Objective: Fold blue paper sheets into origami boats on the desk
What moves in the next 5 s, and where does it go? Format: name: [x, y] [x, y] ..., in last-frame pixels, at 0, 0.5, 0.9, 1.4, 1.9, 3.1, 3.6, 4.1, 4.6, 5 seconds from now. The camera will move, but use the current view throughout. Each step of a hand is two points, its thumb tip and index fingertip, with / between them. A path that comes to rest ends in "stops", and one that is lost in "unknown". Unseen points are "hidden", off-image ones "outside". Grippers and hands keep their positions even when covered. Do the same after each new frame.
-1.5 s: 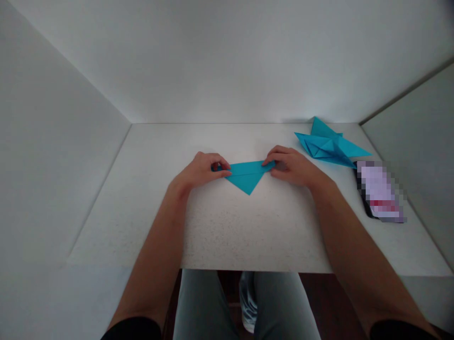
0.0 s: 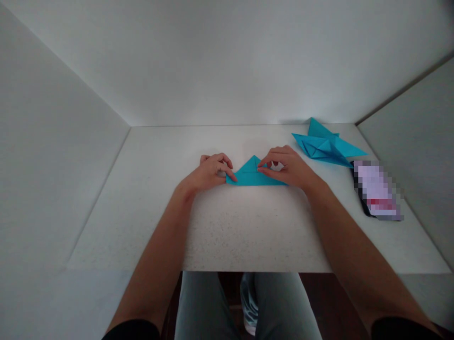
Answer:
blue origami paper folded into a boat: [252, 174] [248, 172] [247, 172] [247, 173] [249, 183] [250, 182] [252, 152] [252, 144] [251, 143] [254, 151]
left hand: [225, 179]/[234, 182] [230, 175]/[232, 172] [237, 184]/[236, 175] [244, 197]/[242, 172] [247, 209]/[259, 170] [248, 208]/[255, 164] [243, 170]/[239, 172] [235, 160]/[226, 152] [236, 162]/[227, 158] [238, 166]/[230, 160]
right hand: [258, 170]/[259, 170] [251, 180]/[247, 178] [252, 176]/[247, 172] [245, 176]/[248, 153] [254, 167]/[259, 156] [264, 163]/[267, 162] [281, 141]/[286, 145] [279, 141]/[277, 140] [272, 151]/[273, 140] [275, 145]/[275, 143]

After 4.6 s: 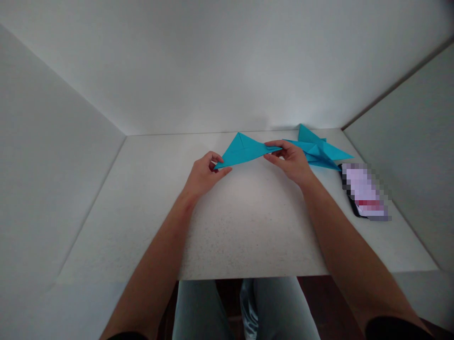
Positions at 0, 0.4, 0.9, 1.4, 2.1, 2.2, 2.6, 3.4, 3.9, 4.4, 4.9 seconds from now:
blue origami paper folded into a boat: [244, 149] [247, 157] [246, 161] [234, 158] [239, 156] [239, 158] [240, 173] stops
left hand: [230, 168]/[222, 164] [232, 171]/[224, 166] [232, 167]/[223, 178] [244, 175]/[237, 171] [235, 165]/[230, 160] [233, 167]/[227, 157] [235, 176]/[237, 158] [241, 186]/[238, 160] [235, 180]/[237, 171] [227, 172]/[230, 165] [224, 175]/[226, 168]
right hand: [264, 156]/[264, 146] [267, 150]/[267, 148] [263, 153]/[262, 150] [245, 175]/[234, 171] [252, 165]/[245, 159] [250, 166]/[246, 162] [245, 179]/[241, 167] [245, 179]/[237, 164] [253, 182]/[248, 169] [251, 167]/[245, 162] [249, 171]/[243, 170]

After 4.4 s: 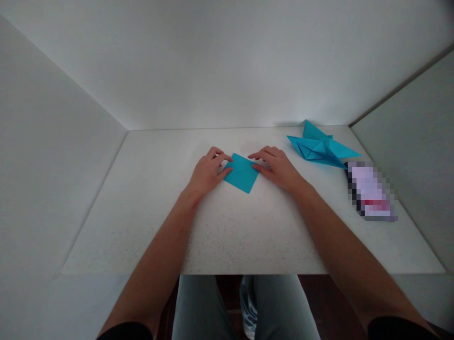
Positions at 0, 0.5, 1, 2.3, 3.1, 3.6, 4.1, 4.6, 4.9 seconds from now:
blue origami paper folded into a boat: [242, 173] [241, 173] [241, 173] [243, 167] [247, 160] [246, 163] [244, 175] stops
left hand: [230, 168]/[232, 162] [226, 172]/[228, 165] [228, 176]/[222, 168] [229, 173]/[232, 169] [233, 171]/[232, 159] [223, 158]/[227, 156] [226, 160]/[231, 159] [238, 161]/[234, 156] [238, 161]/[235, 162]
right hand: [253, 164]/[248, 159] [251, 168]/[246, 168] [252, 167]/[256, 164] [262, 165]/[256, 166] [264, 155]/[263, 152] [267, 151]/[263, 151] [256, 167]/[247, 165] [245, 173]/[246, 173] [246, 171]/[247, 174]

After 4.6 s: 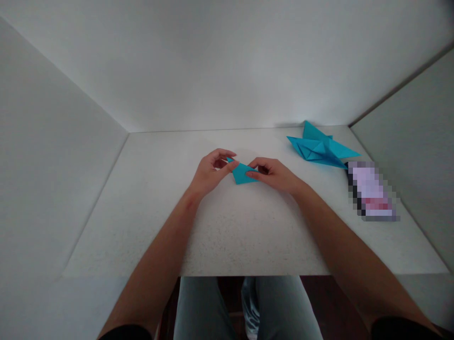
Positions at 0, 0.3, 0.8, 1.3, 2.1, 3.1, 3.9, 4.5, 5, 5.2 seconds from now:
blue origami paper folded into a boat: [243, 174] [243, 175] [241, 159] [250, 163] [253, 163] [241, 167] [238, 168] [238, 162] [244, 166] [245, 174]
left hand: [239, 162]/[235, 157] [239, 162]/[235, 162] [226, 149]/[224, 152] [242, 171]/[240, 160] [248, 177]/[250, 164] [233, 163]/[241, 154] [236, 154]/[237, 160] [234, 154]/[232, 158] [244, 170]/[238, 171] [242, 167]/[235, 177]
right hand: [246, 174]/[247, 174] [247, 172]/[248, 175] [260, 154]/[256, 154] [257, 163]/[259, 154] [246, 173]/[247, 152] [253, 164]/[246, 154] [241, 177]/[251, 180] [243, 176]/[248, 181] [245, 170]/[247, 170] [248, 166]/[249, 167]

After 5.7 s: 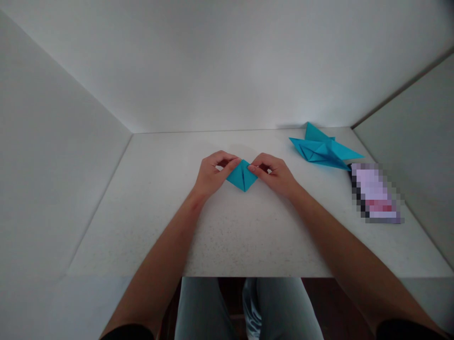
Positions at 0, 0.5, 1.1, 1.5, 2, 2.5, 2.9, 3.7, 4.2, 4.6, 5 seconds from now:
blue origami paper folded into a boat: [243, 176] [245, 175] [240, 151] [242, 153] [246, 158] [249, 155] [244, 151] [269, 144] [288, 153] stops
left hand: [241, 160]/[239, 163] [242, 160]/[235, 165] [200, 140]/[203, 144] [238, 158]/[232, 156] [233, 152]/[231, 158] [222, 146]/[225, 158] [209, 141]/[217, 147] [203, 141]/[213, 145] [205, 142]/[215, 147] [208, 143]/[217, 149] [209, 143]/[218, 149]
right hand: [249, 167]/[252, 172] [250, 166]/[252, 171] [268, 148]/[274, 153] [269, 150]/[272, 155] [258, 160]/[250, 173] [281, 140]/[263, 141] [276, 147]/[271, 137] [291, 148]/[288, 149] [303, 163]/[305, 159] [343, 143]/[340, 141] [321, 157]/[325, 152]

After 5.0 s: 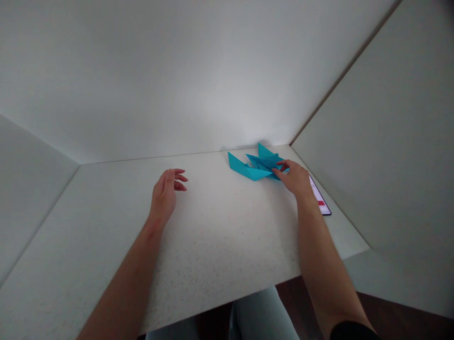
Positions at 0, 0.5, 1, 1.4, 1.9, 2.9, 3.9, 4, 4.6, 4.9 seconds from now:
blue paper boat: [270, 165] [279, 151] [209, 195] [213, 213] outside hidden hidden hidden hidden hidden
left hand: [171, 168]/[183, 172] [179, 170]/[184, 172] [207, 187]/[204, 173] [207, 191]/[212, 189] [233, 294]/[234, 251] outside/[274, 335] unknown
right hand: [273, 169]/[276, 165] [285, 157]/[287, 153] [224, 194]/[218, 186] [216, 209]/[217, 202] [242, 325]/[247, 302] outside outside outside outside outside

